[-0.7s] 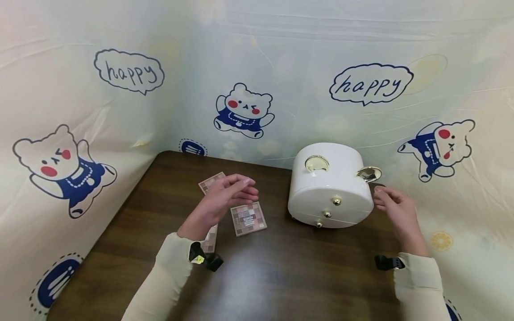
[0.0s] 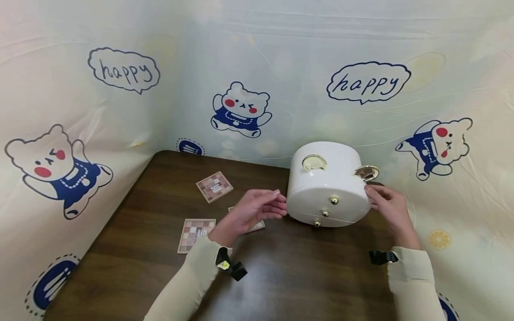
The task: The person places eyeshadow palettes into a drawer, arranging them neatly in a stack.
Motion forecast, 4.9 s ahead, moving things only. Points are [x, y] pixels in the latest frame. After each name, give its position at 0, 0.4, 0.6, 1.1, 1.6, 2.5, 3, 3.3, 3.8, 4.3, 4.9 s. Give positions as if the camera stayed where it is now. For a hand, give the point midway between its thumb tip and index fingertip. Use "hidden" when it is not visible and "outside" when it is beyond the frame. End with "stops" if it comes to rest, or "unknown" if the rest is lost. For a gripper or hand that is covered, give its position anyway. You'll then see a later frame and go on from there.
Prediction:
white top drawer with gold knob: [330, 199] [330, 199] [330, 199] [330, 199] [331, 197] [331, 203] [331, 211] [332, 215] [332, 219] stops
left hand: [276, 198] [308, 205] [315, 204] [324, 203] [328, 200] [329, 211] [329, 225] [330, 231] [331, 241] [329, 246] [304, 252]

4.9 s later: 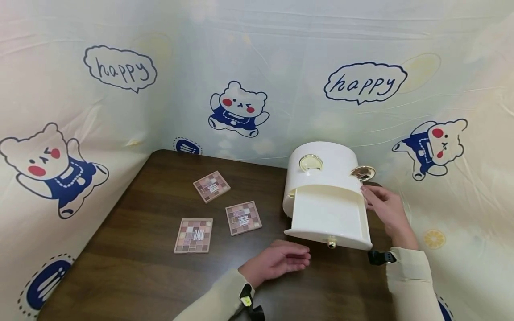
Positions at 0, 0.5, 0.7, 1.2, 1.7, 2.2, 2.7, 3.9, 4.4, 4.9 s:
square pink eyeshadow palette: [243, 218] [243, 218] [243, 218] [248, 216] [246, 218] [244, 218] [245, 218] [257, 204] [265, 201] [277, 200]
left hand: [300, 252] [265, 234] [255, 228] [235, 218] [229, 221] [225, 222] [226, 221] [237, 205] [244, 202] [255, 200]

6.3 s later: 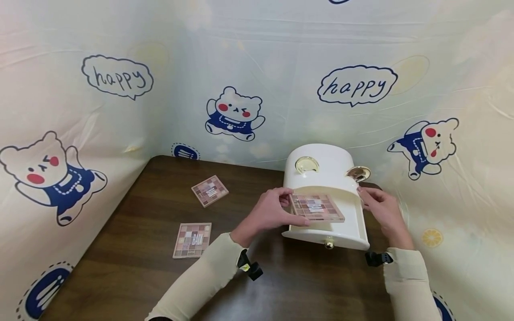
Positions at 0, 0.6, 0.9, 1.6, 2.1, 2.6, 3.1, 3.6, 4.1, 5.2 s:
square pink eyeshadow palette: [316, 208] [324, 212] [326, 213] [322, 219] stops
left hand: [295, 206] [310, 209] [312, 210] [305, 203] [279, 197] [252, 199] [223, 208] [198, 221] [183, 236] [178, 241]

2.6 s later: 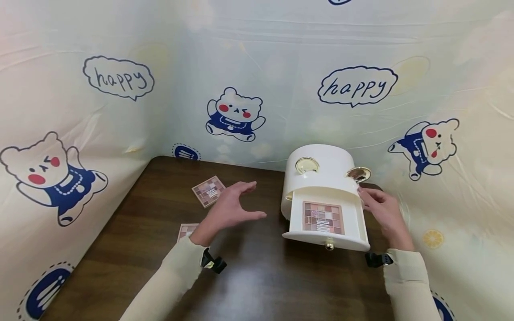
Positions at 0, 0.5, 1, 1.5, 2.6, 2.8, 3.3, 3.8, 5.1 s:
square pink eyeshadow palette: [187, 231] [187, 231] [187, 231] [187, 231] [193, 241] [195, 239] [205, 225] [220, 216] [273, 206]
left hand: [253, 200] [223, 209] [198, 221] [183, 236] [178, 241] [182, 237] [191, 224] [207, 213] [255, 201]

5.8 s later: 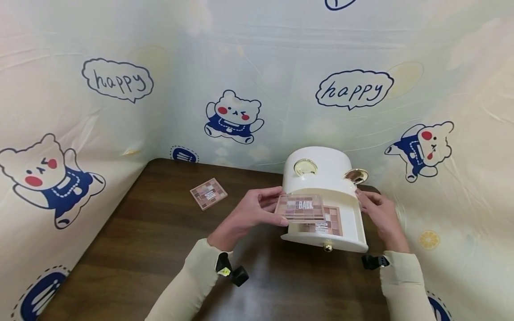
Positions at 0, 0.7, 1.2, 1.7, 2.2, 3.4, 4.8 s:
square pink eyeshadow palette: [300, 208] [321, 214] [328, 216] [327, 215] [323, 216] stops
left hand: [279, 203] [303, 210] [315, 215] [315, 213] [314, 212] [269, 188] [214, 185]

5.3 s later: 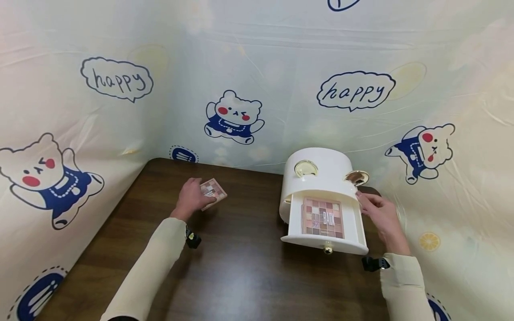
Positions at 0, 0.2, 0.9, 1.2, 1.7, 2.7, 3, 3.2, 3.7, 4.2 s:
square pink eyeshadow palette: [211, 193] [211, 193] [210, 193] [209, 193] [209, 194] [218, 190] [221, 186] [225, 185] [235, 182] [253, 186]
left hand: [200, 189] [198, 191] [193, 197] [192, 200] [192, 200] [197, 190] [200, 186] [203, 185] [212, 182] [228, 183]

